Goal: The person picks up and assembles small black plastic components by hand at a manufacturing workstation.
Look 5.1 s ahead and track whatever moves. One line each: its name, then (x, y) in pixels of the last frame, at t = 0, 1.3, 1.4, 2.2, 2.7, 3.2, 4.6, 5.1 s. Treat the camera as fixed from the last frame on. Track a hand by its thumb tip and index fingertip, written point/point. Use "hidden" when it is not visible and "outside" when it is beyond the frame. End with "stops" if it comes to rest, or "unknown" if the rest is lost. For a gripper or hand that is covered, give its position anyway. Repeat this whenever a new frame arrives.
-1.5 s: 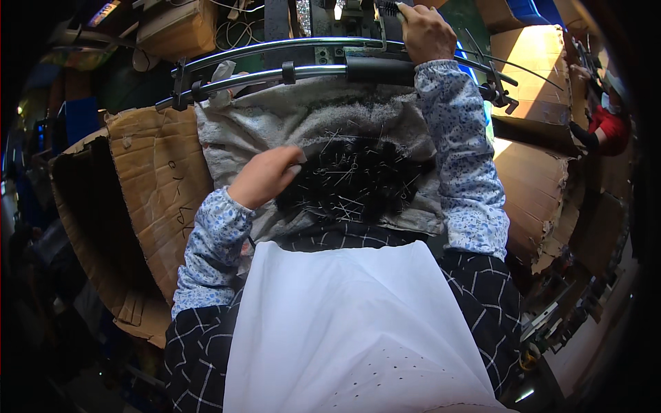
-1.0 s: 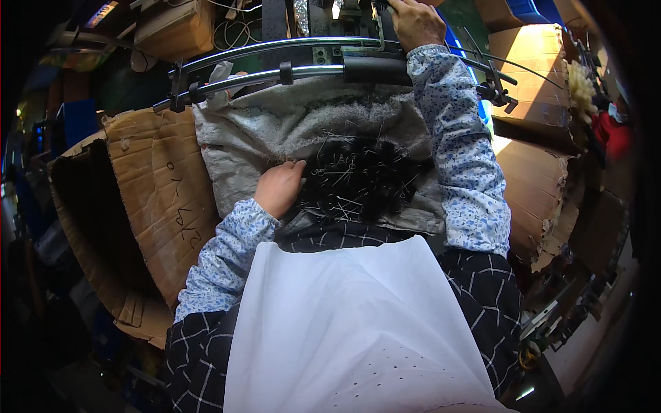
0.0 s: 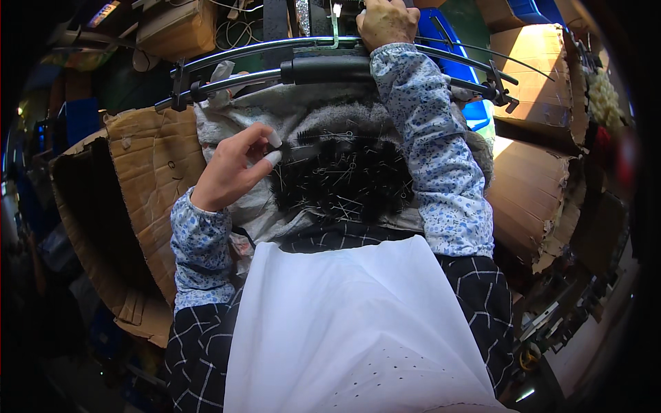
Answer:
sliding machine carriage with black sleeve: (330, 69) (384, 70) (383, 70) (378, 69) (337, 69) (391, 66) (384, 69) (385, 69)
small black wire-stem brush: (292, 154) (397, 6) (389, 4) (387, 5) hidden hidden hidden hidden
small black wire-stem brush: (313, 136) (313, 136) (313, 136) (278, 126) (273, 112) (293, 108) (389, 4) (387, 5)
small black wire-stem brush: hidden hidden hidden hidden hidden hidden (330, 152) (307, 130)
left hand: (274, 158)/(272, 142) (296, 145)/(297, 112) (299, 147)/(304, 118) (274, 136)/(281, 119) (269, 126)/(276, 106) (284, 119)/(289, 99) (320, 166)/(330, 142) (298, 144)/(306, 116)
right hand: (367, 11)/(371, 9) (405, 14)/(402, 2) (407, 12)/(398, 3) (400, 18)/(406, 4) (369, 11)/(370, 9) (419, 7)/(418, 8) (404, 12)/(397, 5) (405, 12)/(396, 3)

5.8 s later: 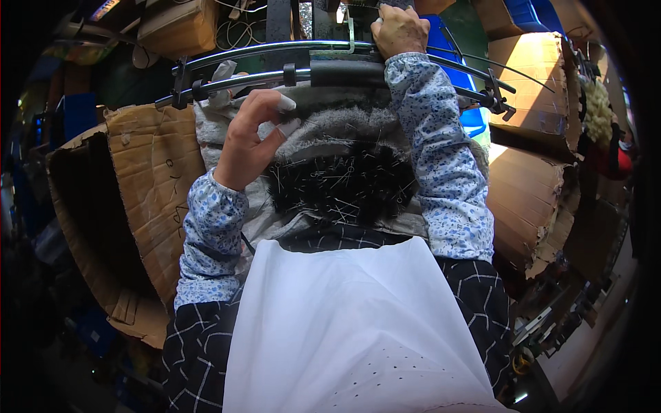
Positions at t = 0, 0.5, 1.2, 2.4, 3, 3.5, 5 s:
sliding machine carriage with black sleeve: (347, 72) (383, 75) (378, 74) (374, 74) (358, 74) (383, 75) (382, 75)
small black wire-stem brush: (288, 116) (293, 105) (342, 98) (403, 16) hidden hidden hidden
small black wire-stem brush: hidden hidden hidden (303, 149) (288, 120) (324, 111) (386, 10)
left hand: (290, 128)/(290, 103) (280, 128)/(280, 102) (332, 112)/(329, 86) (293, 156)/(303, 140) (281, 133)/(291, 108) (306, 124)/(318, 97) (302, 128)/(306, 121)
right hand: (379, 18)/(383, 12) (407, 21)/(409, 18) (349, 104)/(339, 83) (399, 21)/(406, 13) (394, 21)/(397, 18) (466, 19)/(467, 7) (393, 14)/(389, 3)

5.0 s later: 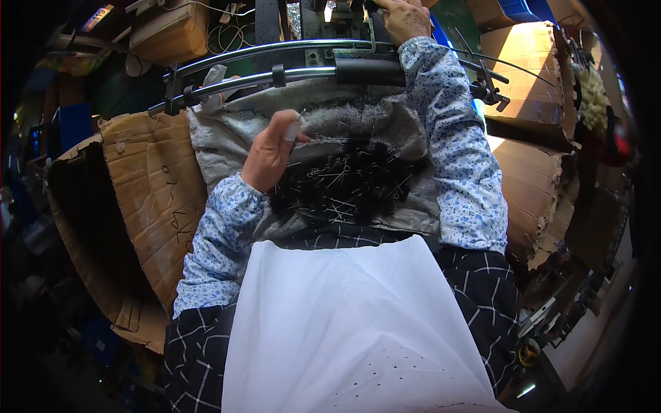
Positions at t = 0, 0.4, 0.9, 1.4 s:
sliding machine carriage with black sleeve: (371, 71) (356, 72) (337, 72) (369, 70)
small black wire-stem brush: hidden hidden (287, 134) (301, 112)
left hand: (293, 128)/(297, 121) (286, 154)/(287, 132) (276, 145)/(285, 125) (285, 129)/(290, 101)
right hand: (379, 10)/outside (380, 17)/(386, 4) (371, 16)/(374, 14) (428, 1)/(429, 2)

